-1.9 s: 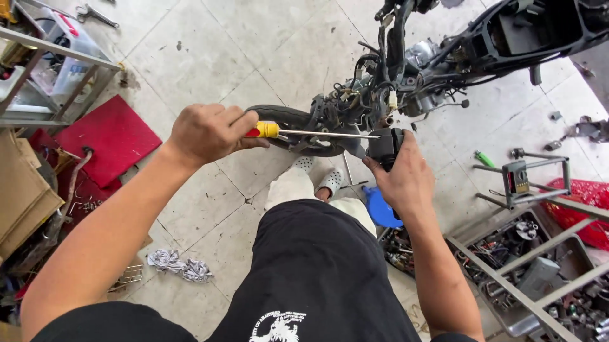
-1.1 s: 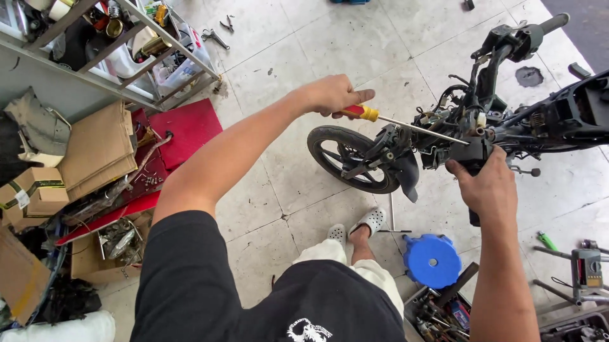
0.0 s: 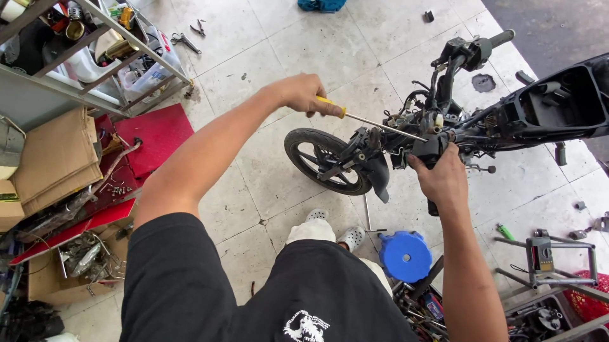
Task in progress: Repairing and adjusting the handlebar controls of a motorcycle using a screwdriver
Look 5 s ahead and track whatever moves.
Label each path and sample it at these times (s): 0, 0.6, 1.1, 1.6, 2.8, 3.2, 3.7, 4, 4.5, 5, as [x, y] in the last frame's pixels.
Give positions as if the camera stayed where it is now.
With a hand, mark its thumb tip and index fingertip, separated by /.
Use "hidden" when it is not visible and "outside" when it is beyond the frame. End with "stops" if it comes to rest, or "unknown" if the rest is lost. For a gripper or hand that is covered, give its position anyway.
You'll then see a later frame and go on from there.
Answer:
long screwdriver with yellow and red handle: [358, 119] [360, 119] [358, 118] [361, 125] [361, 114] [355, 121] [355, 118] [352, 122] [351, 125] [329, 167]
left hand: [344, 114]/[322, 112] [345, 120]/[325, 108] [341, 118]/[327, 106] [341, 115]/[326, 116] [340, 115]/[323, 96] [330, 115]/[318, 115] [337, 111]/[322, 109] [339, 109]/[312, 111] [327, 125]/[306, 126] [308, 171]/[296, 180]
right hand: [412, 157]/[448, 147] [410, 159]/[449, 150] [409, 161]/[446, 150] [410, 159]/[443, 135] [440, 147]/[451, 141] [443, 148]/[445, 144] [444, 146]/[446, 143] [440, 148]/[444, 143] [440, 147]/[442, 142] [330, 199]/[335, 189]

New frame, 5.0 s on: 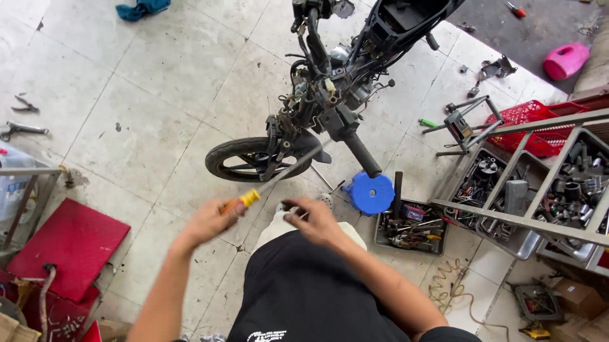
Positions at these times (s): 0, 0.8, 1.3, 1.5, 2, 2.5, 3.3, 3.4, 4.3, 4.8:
long screwdriver with yellow and red handle: [265, 187] [374, 221] [290, 208] [270, 194] [255, 178] [242, 145] [246, 141] [248, 143] [246, 148] [255, 165]
left hand: [248, 206]/[244, 220] [335, 142]/[341, 109] [338, 129]/[356, 132] [332, 118]/[361, 125] [321, 120]/[359, 124] [327, 121]/[355, 121] [339, 116]/[355, 124] [338, 114]/[357, 125] [335, 117]/[355, 121] [347, 116]/[366, 120]
right hand: [286, 216]/[284, 203] [367, 234]/[362, 216] [271, 227]/[295, 210] [244, 212]/[271, 203] [226, 193]/[251, 187] [211, 147]/[236, 152] [224, 144]/[246, 144] [225, 141]/[249, 147] [213, 140]/[222, 132] [223, 157]/[229, 153]

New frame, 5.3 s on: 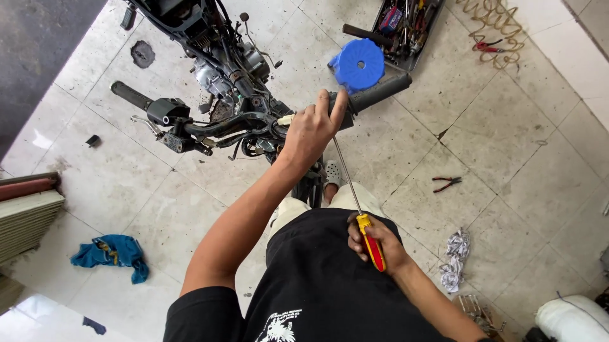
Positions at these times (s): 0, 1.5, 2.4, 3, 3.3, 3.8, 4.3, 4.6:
long screwdriver with yellow and red handle: [359, 207] [351, 213] [344, 222] [344, 217] [346, 215] stops
left hand: [329, 107]/[341, 89] [323, 111]/[345, 92] [323, 119]/[343, 94] [325, 117]/[344, 92] stops
right hand: [365, 222]/[351, 218] [353, 228]/[336, 217] [340, 235]/[334, 229] [343, 246]/[340, 233] [342, 244]/[337, 234] [350, 244]/[343, 235] [350, 244]/[339, 233] [345, 242]/[338, 233]

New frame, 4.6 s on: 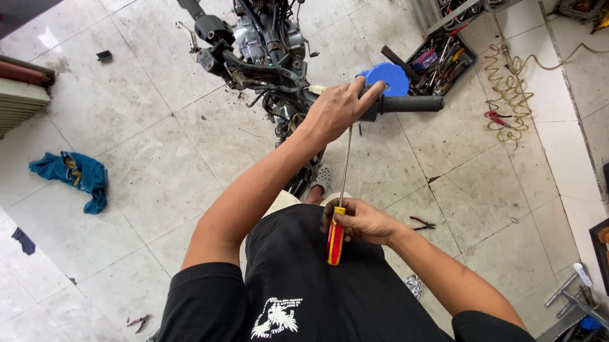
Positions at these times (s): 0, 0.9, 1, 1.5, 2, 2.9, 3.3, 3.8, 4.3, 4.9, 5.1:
right hand: [330, 219]/[324, 211] [331, 213]/[326, 207] [334, 214]/[328, 208] [334, 213]/[335, 209] [333, 214]/[339, 210] [337, 215]/[338, 210] [336, 212]/[338, 210] [341, 215]/[337, 210] [339, 217]/[338, 211] [335, 214]/[336, 209] [339, 218]/[339, 214]

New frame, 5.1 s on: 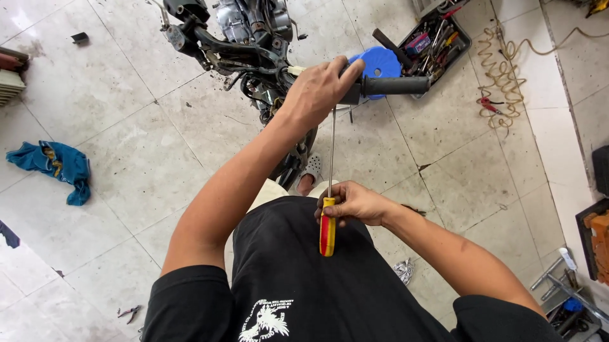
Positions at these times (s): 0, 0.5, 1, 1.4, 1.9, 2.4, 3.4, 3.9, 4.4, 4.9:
long screwdriver with yellow and red handle: [330, 188] [334, 188] [331, 189] [332, 189] [336, 189] [339, 189] [351, 192] [347, 197] stops
right hand: [321, 210]/[322, 205] [317, 206]/[325, 200] [322, 209]/[321, 201] [319, 208]/[323, 200] [329, 208]/[322, 200] [333, 162]/[323, 160] [355, 227]/[366, 212] [349, 230]/[359, 215] [348, 231]/[362, 217] [354, 226]/[356, 214]

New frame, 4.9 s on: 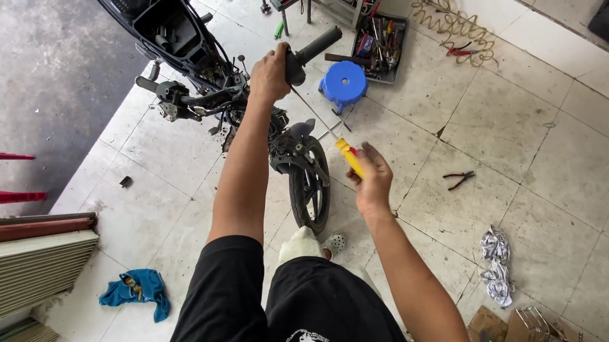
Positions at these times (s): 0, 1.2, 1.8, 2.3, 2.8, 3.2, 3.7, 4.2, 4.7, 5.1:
long screwdriver with yellow and red handle: [335, 136] [334, 138] [330, 141] [329, 144] [327, 142] [323, 146] [318, 150] stops
right hand: [354, 155]/[352, 147] [345, 169]/[347, 148] [342, 165]/[344, 153] [352, 165]/[341, 158] [338, 163]/[334, 148] [334, 152]/[321, 157] [318, 149]/[309, 153] [313, 152]/[313, 148] [306, 146]/[309, 146] [308, 142]/[308, 142]

